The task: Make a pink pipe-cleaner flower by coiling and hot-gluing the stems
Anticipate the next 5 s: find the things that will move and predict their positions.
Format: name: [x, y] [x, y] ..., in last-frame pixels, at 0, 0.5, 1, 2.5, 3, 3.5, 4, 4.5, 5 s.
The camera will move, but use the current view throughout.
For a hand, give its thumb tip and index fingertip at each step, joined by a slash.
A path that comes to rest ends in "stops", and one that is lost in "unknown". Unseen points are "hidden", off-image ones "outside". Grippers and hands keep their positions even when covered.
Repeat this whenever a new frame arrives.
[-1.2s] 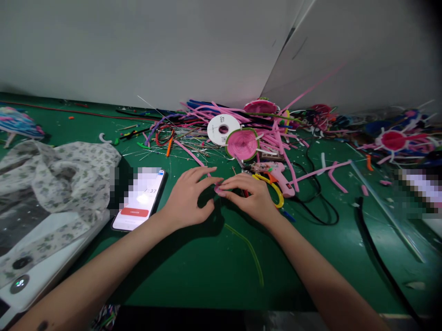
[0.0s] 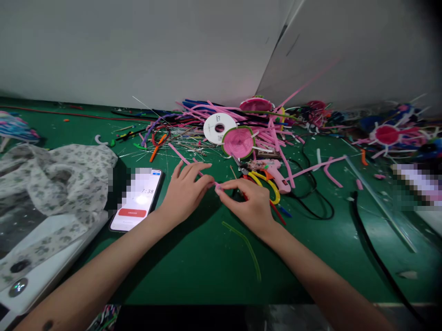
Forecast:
pink pipe cleaner with a coiled end: [188, 163] [192, 167] [192, 168] [220, 184] [208, 168] [200, 166] [189, 171] [202, 170] [213, 173]
left hand: [209, 184]/[212, 183] [215, 187]/[216, 188] [214, 187]/[217, 187] [213, 186]/[213, 187] [201, 174]/[205, 170] [204, 184]/[216, 175] [217, 192]/[218, 185] [219, 197]/[218, 186] [215, 192]/[215, 181]
right hand: [222, 190]/[221, 190] [224, 194]/[226, 195] [221, 195]/[220, 192] [258, 173]/[256, 171] [245, 177]/[245, 175] [225, 197]/[219, 184] [228, 197]/[223, 182] [238, 196]/[232, 181] [248, 176]/[243, 174]

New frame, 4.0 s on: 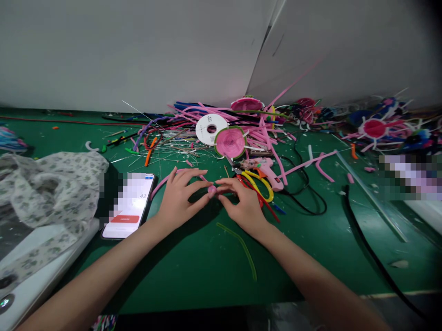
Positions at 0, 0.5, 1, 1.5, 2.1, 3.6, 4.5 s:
pink pipe cleaner with a coiled end: [181, 173] [193, 172] [204, 174] [205, 177] [217, 156] [197, 170] [155, 191]
left hand: [210, 193]/[211, 186] [211, 197]/[210, 186] [207, 193]/[206, 182] [207, 194]/[205, 182] [197, 196]/[201, 187] [215, 201]/[210, 189] [195, 180]/[195, 196]
right hand: [221, 197]/[215, 183] [230, 196]/[223, 181] [238, 176]/[234, 174] [242, 174]/[235, 171] [248, 175]/[253, 166] [218, 192]/[212, 192] [224, 181]/[220, 182]

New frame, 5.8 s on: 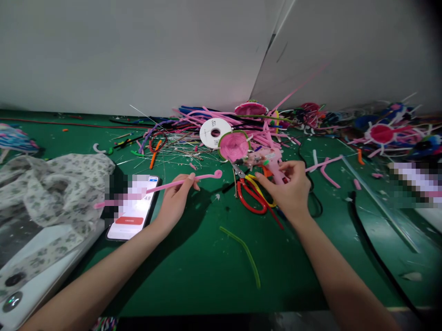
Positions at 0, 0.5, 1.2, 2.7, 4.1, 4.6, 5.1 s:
pink hot glue gun: [270, 163] [260, 162] [258, 164] [261, 162] [265, 161] [263, 161] [261, 170]
right hand: [260, 174]/[281, 171] [259, 177]/[268, 177] [259, 176]/[267, 178] [265, 177]/[270, 179] [271, 177]/[272, 180] [266, 175]/[271, 179] [254, 176]/[267, 177]

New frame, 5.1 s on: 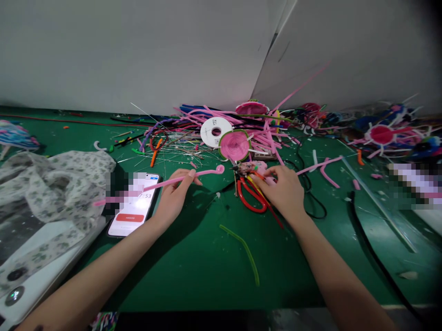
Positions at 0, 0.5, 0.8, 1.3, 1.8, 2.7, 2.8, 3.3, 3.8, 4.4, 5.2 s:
pink pipe cleaner with a coiled end: [160, 186] [165, 253] [170, 258] [168, 258] [167, 258] [167, 261] [166, 262] [169, 262] stops
left hand: [194, 171]/[200, 184] [191, 210]/[189, 214] [196, 215]/[201, 218] [195, 217]/[198, 220] [196, 218]/[196, 220] [197, 221]/[195, 223] stops
right hand: [254, 175]/[267, 176] [237, 182]/[231, 183] [226, 191]/[219, 189] [222, 192]/[216, 191] [220, 193]/[216, 193] [220, 192]/[214, 190] [220, 193]/[214, 191] [218, 193]/[214, 189] [219, 194]/[212, 190] [218, 195]/[213, 189] [222, 191]/[218, 181]

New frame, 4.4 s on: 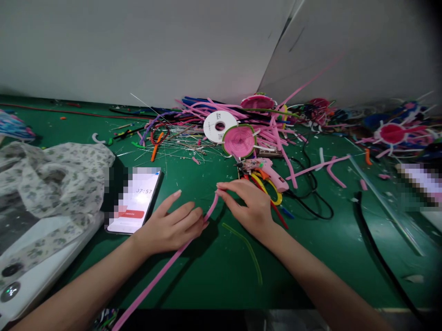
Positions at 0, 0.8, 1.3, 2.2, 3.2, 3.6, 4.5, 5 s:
pink pipe cleaner with a coiled end: [173, 259] [170, 258] [171, 259] [171, 258] [171, 258] [171, 258] [172, 257] [183, 254]
right hand: [222, 193]/[217, 186] [227, 189]/[223, 178] [224, 190]/[220, 180] [223, 191]/[223, 180] [226, 193]/[231, 174] [226, 193]/[228, 176] [225, 192]/[223, 182] [223, 192]/[222, 186]

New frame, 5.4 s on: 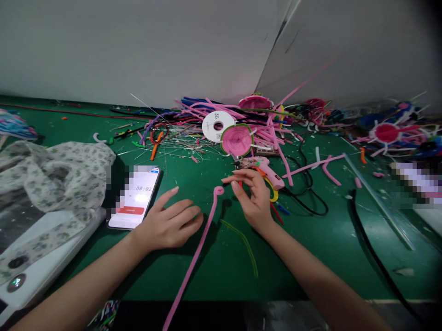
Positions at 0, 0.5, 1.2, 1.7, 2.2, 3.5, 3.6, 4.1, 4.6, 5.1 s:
pink pipe cleaner with a coiled end: [195, 257] [197, 253] [199, 243] [200, 237] [198, 242] stops
left hand: [194, 217]/[200, 219] [188, 167]/[214, 162] [183, 169]/[203, 169] [184, 171]/[202, 169] [183, 170]/[202, 169] [179, 168]/[207, 166] stops
right hand: [232, 185]/[234, 175] [217, 193]/[225, 178] [220, 190]/[228, 176] [221, 190]/[228, 177] [222, 189]/[227, 176] [232, 190]/[221, 178] [232, 190]/[221, 177] [230, 192]/[220, 180] [226, 193]/[218, 179] [221, 195]/[219, 180]

